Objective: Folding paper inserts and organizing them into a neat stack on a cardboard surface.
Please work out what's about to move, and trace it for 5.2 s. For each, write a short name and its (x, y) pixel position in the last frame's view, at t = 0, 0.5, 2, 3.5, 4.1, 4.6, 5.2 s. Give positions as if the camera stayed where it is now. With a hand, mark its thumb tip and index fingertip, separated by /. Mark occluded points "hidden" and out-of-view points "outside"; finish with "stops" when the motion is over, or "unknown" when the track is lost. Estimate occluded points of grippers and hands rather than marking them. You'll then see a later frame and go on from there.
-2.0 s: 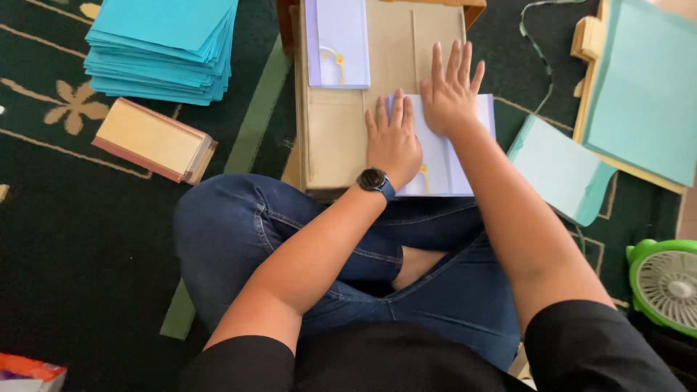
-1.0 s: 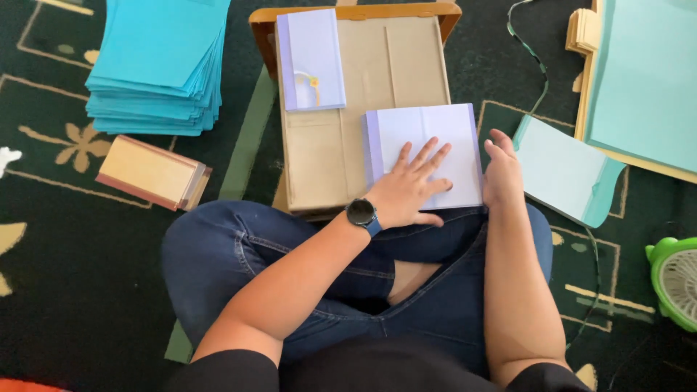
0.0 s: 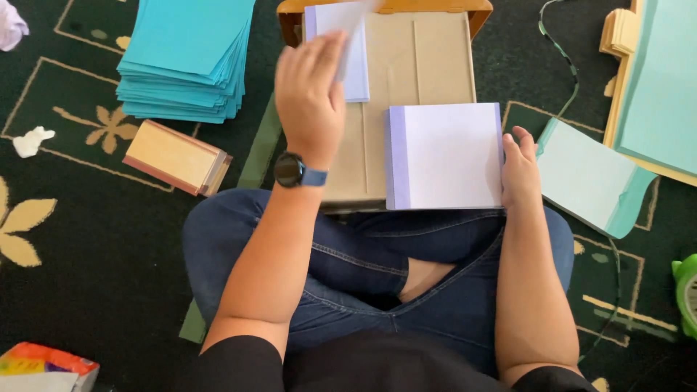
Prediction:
lavender paper insert: (346, 33) (338, 53) stops
lavender paper insert: (446, 156) (446, 156) (451, 151) (435, 144) (417, 155) (403, 162) (394, 165)
left hand: (317, 76)/(339, 32) (359, 97)/(360, 71) (459, 178)/(456, 148) (441, 143)/(439, 114) (428, 145)/(434, 107) (421, 148)/(423, 118) (415, 143)/(412, 112)
right hand: (511, 136)/(513, 128) (512, 136)/(502, 130) (493, 155)/(500, 156) (449, 169)/(449, 149) (454, 174)/(438, 156) (445, 141)/(435, 110) (420, 132)/(434, 98)

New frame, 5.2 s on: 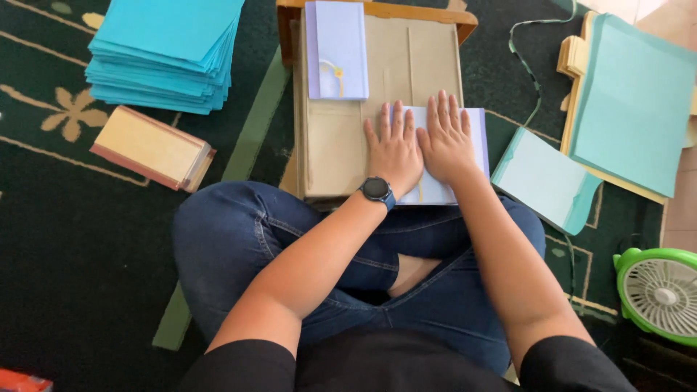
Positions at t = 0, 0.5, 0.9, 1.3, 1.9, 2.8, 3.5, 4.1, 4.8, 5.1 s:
lavender paper insert: (420, 156) (421, 156) (418, 156) (410, 157) (414, 156) (414, 157) (422, 147) (341, 47) (343, 53) (343, 53)
lavender paper insert: hidden hidden hidden hidden hidden hidden (462, 156) (462, 156) (445, 156) (445, 154)
left hand: (414, 142)/(411, 112) (402, 144)/(404, 113) (405, 144)/(403, 111) (403, 143)/(400, 111) (410, 145)/(399, 109) (421, 152)/(424, 129) (416, 173)/(436, 158) (333, 79)/(350, 55) (426, 141)/(440, 103) (447, 172)/(448, 146)
right hand: (418, 131)/(430, 100) (431, 84)/(457, 57) (429, 158)/(444, 130) (418, 125)/(430, 94) (415, 114)/(427, 81) (485, 152)/(502, 128) (507, 148)/(497, 137) (506, 145)/(496, 137) (491, 148)/(491, 139) (477, 157)/(480, 148)

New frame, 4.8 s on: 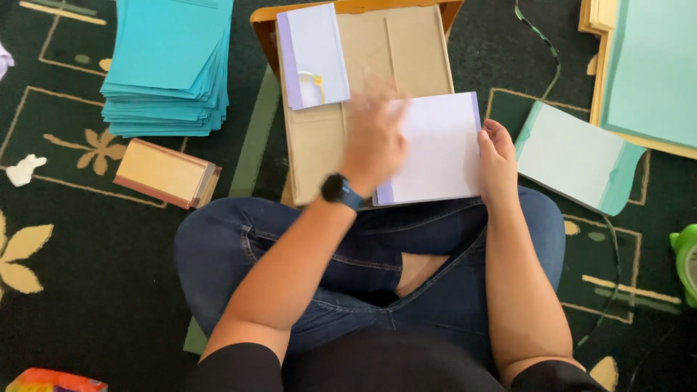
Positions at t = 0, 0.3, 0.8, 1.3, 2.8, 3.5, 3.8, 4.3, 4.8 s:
lavender paper insert: (428, 148) (427, 146) (435, 144) (427, 145) (399, 151) (395, 153) stops
left hand: (403, 136)/(410, 94) (434, 164)/(434, 136) (431, 147)/(431, 138) (440, 141)/(437, 134) (412, 140)/(413, 115) (405, 141)/(402, 109) (401, 140)/(401, 109) (395, 140)/(399, 109) (395, 140)/(399, 109)
right hand: (483, 133)/(485, 122) (471, 143)/(477, 133) (508, 136)/(491, 136) (474, 156)/(450, 146) (444, 164)/(421, 146) (427, 147)/(415, 114) (417, 154)/(416, 123) (405, 154)/(414, 122) (406, 145)/(413, 113)

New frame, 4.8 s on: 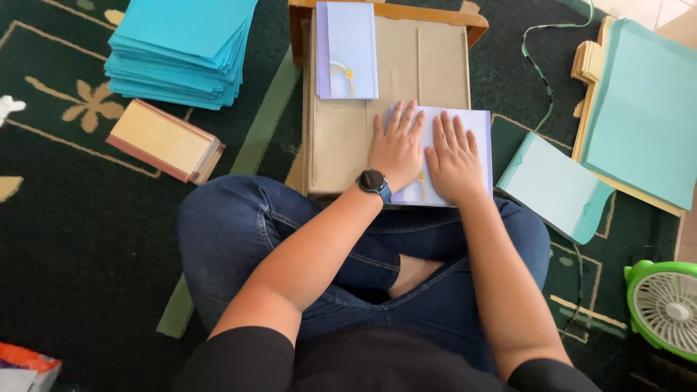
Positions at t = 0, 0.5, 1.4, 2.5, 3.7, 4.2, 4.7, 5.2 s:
lavender paper insert: (418, 156) (417, 156) (416, 155) (424, 144) (351, 53) (343, 50) (346, 57) (346, 57)
left hand: (415, 143)/(423, 114) (416, 142)/(422, 112) (420, 143)/(423, 112) (415, 136)/(410, 121) (349, 97)/(330, 61) (328, 92)/(331, 76) (452, 133)/(454, 139) (527, 302)/(486, 278)
right hand: (426, 149)/(436, 120) (423, 144)/(434, 115) (425, 155)/(447, 125) (453, 143)/(456, 129) (382, 80)/(380, 70) (356, 98)/(363, 78) (310, 120)/(314, 98) (257, 178)/(280, 176)

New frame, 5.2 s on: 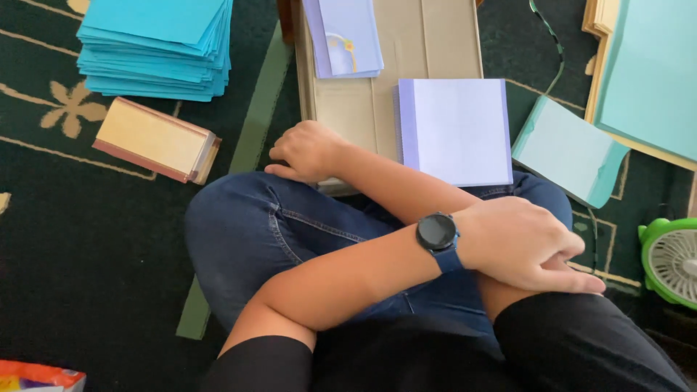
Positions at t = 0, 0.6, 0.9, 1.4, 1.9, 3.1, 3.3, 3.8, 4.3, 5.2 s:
lavender paper insert: (455, 132) (455, 132) (455, 132) (455, 132) (455, 132) (472, 126) (469, 126) (476, 126) (477, 125) (492, 124)
left hand: (593, 290)/(534, 262) (572, 290)/(543, 268) (576, 293)/(570, 262) (588, 303)/(536, 274) (567, 284)/(536, 272) (463, 139)/(465, 126) (466, 142)/(468, 128) (456, 114)/(439, 81) (466, 124)/(450, 104) (483, 115)/(486, 119)
right hand: (265, 170)/(289, 165) (265, 170)/(294, 166) (267, 170)/(295, 166) (265, 169)/(294, 165) (265, 146)/(288, 147) (535, 125)/(532, 121) (520, 130)/(517, 130) (525, 124)/(521, 116) (526, 127)/(525, 114) (554, 125)/(520, 125)

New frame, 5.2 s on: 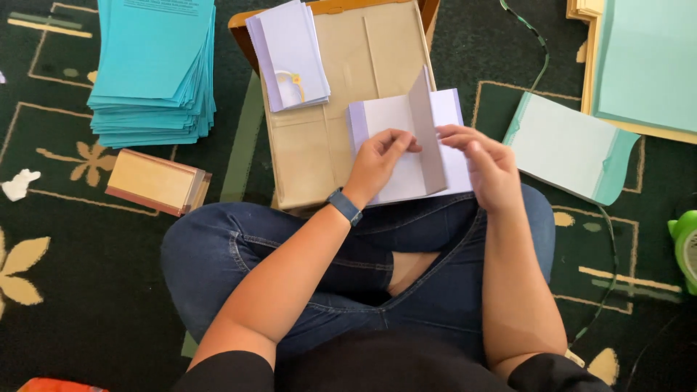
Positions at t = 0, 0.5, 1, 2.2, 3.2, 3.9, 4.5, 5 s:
lavender paper insert: (414, 145) (405, 147) (400, 143) (389, 146) stops
left hand: (408, 136)/(416, 138) (411, 138)/(409, 137) (401, 140)/(408, 140) (407, 154)/(408, 123) (387, 153)/(375, 121) (382, 152)/(369, 121) stops
right hand: (469, 141)/(443, 142) (442, 161)/(424, 158) (447, 157)/(427, 151) (415, 165)/(415, 156) (394, 146)/(395, 113) (375, 61)/(395, 23) (399, 169)/(404, 132) (386, 126)/(389, 93)

